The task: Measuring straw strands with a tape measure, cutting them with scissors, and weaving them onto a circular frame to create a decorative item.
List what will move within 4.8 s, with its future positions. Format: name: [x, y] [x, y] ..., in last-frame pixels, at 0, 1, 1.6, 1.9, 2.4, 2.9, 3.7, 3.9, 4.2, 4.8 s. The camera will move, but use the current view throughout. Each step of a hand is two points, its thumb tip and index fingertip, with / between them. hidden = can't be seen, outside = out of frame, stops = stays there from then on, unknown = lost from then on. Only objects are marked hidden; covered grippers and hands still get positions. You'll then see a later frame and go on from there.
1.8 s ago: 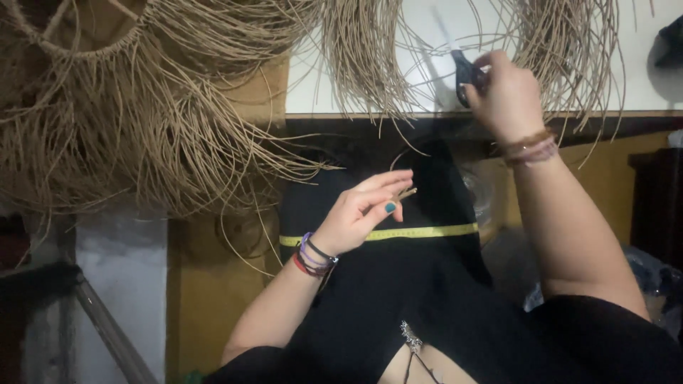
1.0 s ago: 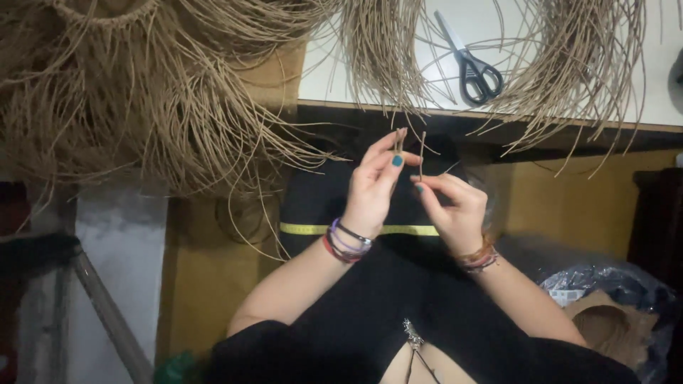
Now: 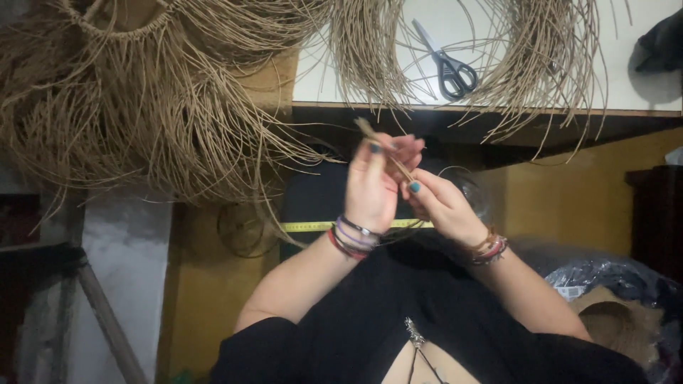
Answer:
black-handled scissors: [445, 63] [445, 63] [445, 63] [445, 63] [445, 63] [458, 58] [437, 200] [438, 212] [445, 173] [435, 71]
bundle of straw strands: [393, 160] [427, 220] [385, 186] [389, 202] [396, 170] [383, 155] [417, 200] [418, 213] [409, 184] [393, 169]
left hand: [378, 142]/[394, 143] [428, 226]/[428, 179] [268, 193]/[279, 185] [351, 209]/[351, 167] [384, 178]/[385, 190] [371, 164]/[374, 178] [405, 204]/[412, 204] [414, 216]/[419, 236] [405, 193]/[414, 203] [388, 175]/[405, 172]
right hand: [413, 181]/[403, 197] [422, 223]/[435, 219] [500, 192]/[504, 197] [443, 200]/[447, 201] [454, 93]/[452, 86] [460, 85]/[473, 68] [438, 231]/[430, 220] [449, 247]/[431, 239] [444, 209]/[438, 193] [432, 101]/[422, 94]

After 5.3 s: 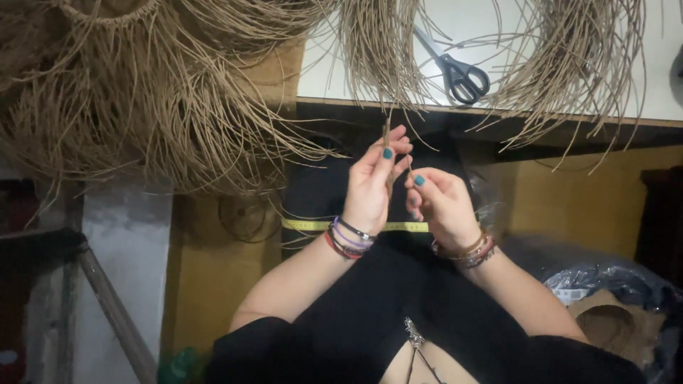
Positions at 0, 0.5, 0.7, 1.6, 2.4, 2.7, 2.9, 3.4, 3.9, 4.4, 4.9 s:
bundle of straw strands: [387, 144] [413, 156] [404, 154] [432, 173] [398, 181] [372, 187] [353, 195] [343, 225] [382, 203] [414, 213] [418, 183]
left hand: [391, 149]/[408, 149] [413, 161]/[430, 163] [407, 158]/[420, 171] [432, 180]/[446, 179] [347, 113]/[362, 115] [231, 130]/[237, 120] [204, 144]/[206, 143] [432, 232]/[431, 199] [282, 206]/[281, 205] [417, 223]/[420, 179] [416, 190]/[412, 193]
right hand: [417, 176]/[406, 181] [415, 180]/[408, 191] [439, 167]/[429, 155] [438, 167]/[436, 139] [415, 193]/[414, 205] [472, 219]/[471, 224] [472, 221]/[481, 230] [428, 236]/[441, 232] [513, 217]/[525, 222] [422, 210]/[416, 204] [431, 183]/[430, 184]

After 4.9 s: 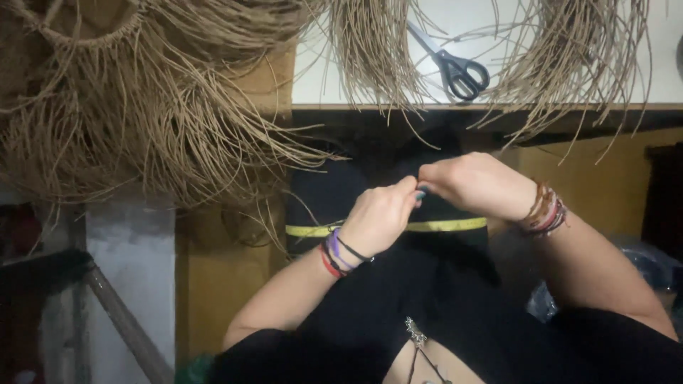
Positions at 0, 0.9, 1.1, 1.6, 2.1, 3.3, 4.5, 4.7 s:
black-handled scissors: [449, 64] [470, 189] [448, 208] [441, 228] [477, 84] [447, 64] stops
bundle of straw strands: [417, 188] [395, 158] [410, 193] [424, 232] [423, 209] [497, 118] outside hidden
long straw strand: hidden hidden hidden hidden hidden hidden [582, 111] [550, 138]
left hand: [415, 196]/[412, 199] [377, 168]/[388, 178] [396, 195]/[402, 194] [424, 237]/[432, 251] [416, 215]/[422, 233] [367, 223]/[378, 225] outside outside
right hand: [431, 187]/[429, 188] [488, 235]/[463, 201] [458, 254]/[441, 230] [448, 270]/[432, 246] [478, 127]/[493, 87] [647, 138]/[634, 134] [551, 142]/[592, 105] [575, 157]/[560, 139]

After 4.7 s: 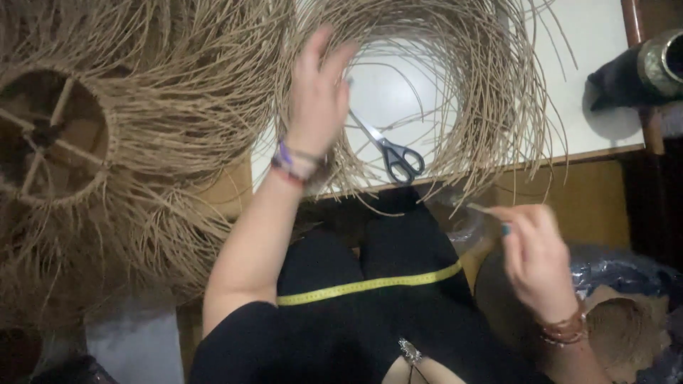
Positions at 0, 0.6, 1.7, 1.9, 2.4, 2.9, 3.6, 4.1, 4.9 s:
yellow tape measure: [371, 284] [366, 283] [396, 325] [392, 320] [390, 307] [382, 285] [361, 284] [322, 303] [366, 303]
long straw strand: [486, 210] [396, 279] [380, 309] [391, 293] [395, 287] [380, 306] [356, 298] [324, 315] [363, 314]
left hand: [344, 77]/[355, 48] [317, 306]/[312, 295] [382, 372]/[383, 365] [373, 369]/[373, 363] [354, 344]/[355, 340] [367, 307]/[369, 288] [306, 287]/[313, 279] [227, 297]/[230, 294] [305, 323]/[309, 324]
right hand: [510, 227]/[494, 209] [413, 287]/[411, 282] [403, 315]/[398, 309] [411, 302]/[406, 296] [414, 299]/[408, 293] [397, 315]/[396, 315] [404, 310]/[394, 308] [404, 315]/[401, 318] [425, 310]/[417, 311]

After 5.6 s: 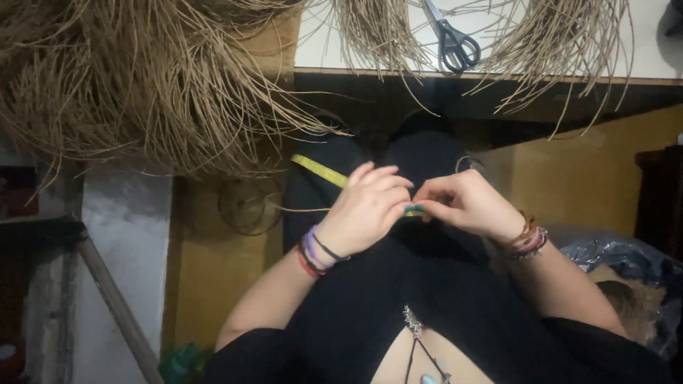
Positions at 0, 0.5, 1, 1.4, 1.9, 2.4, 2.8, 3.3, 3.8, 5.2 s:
black-handled scissors: [448, 34] [448, 34] [448, 34] [448, 34] [448, 34] [448, 34] [448, 34] [448, 34] [448, 34] [486, 100]
yellow tape measure: [412, 211] [409, 192] [394, 203] [354, 203] [443, 214] [445, 213] [449, 216] [440, 217] [374, 188] [389, 186]
long straw strand: [412, 205] [411, 186] [425, 205] [444, 213] [446, 209] [447, 209] [451, 212] [445, 210] [457, 198] [406, 146]
left hand: [409, 207]/[409, 202] [345, 183]/[345, 194] [323, 198]/[331, 198] [435, 214]/[436, 216] [428, 210]/[429, 214] [431, 209]/[431, 213] [437, 212]/[437, 215] [429, 213]/[424, 218] [453, 198]/[446, 204] [386, 150]/[391, 169]
right hand: [419, 206]/[417, 210] [482, 192]/[475, 193] [468, 203]/[462, 208] [456, 216]/[452, 214] [471, 215]/[462, 209] [465, 216]/[458, 211] [465, 220]/[466, 213] [459, 213]/[461, 210] [460, 200]/[463, 203] [484, 168]/[479, 131]

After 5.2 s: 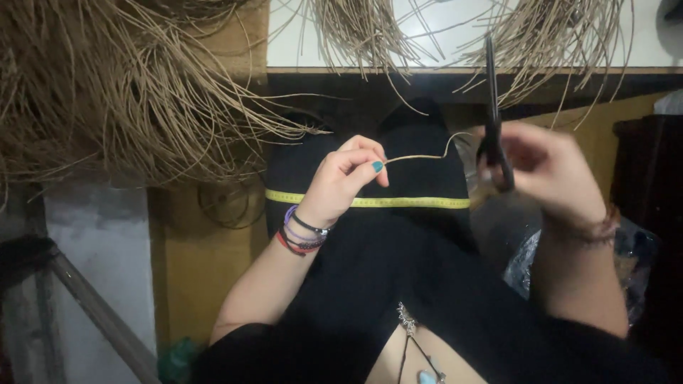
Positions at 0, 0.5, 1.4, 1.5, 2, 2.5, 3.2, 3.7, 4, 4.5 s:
black-handled scissors: [493, 123] [440, 209] [422, 199] [419, 198] [448, 58] [439, 25] stops
long straw strand: [400, 159] [417, 179] [409, 191] [408, 199] [383, 180] [400, 181] [401, 149] [407, 166] [394, 164] [347, 178]
left hand: [378, 163]/[385, 184] [409, 184]/[411, 201] [410, 193]/[416, 213] [412, 203]/[414, 224] [392, 172]/[393, 191] [397, 193]/[390, 206] [402, 143]/[406, 138] [407, 159]/[412, 151] [383, 143]/[391, 140] [231, 140]/[240, 134]
right hand: [483, 178]/[477, 138] [431, 259]/[423, 210] [408, 241]/[410, 215] [413, 246]/[410, 216] [438, 112]/[451, 64] [405, 105]/[388, 107] [410, 169]/[396, 168] [415, 179]/[404, 189] [412, 184]/[402, 188] [461, 205]/[451, 207]

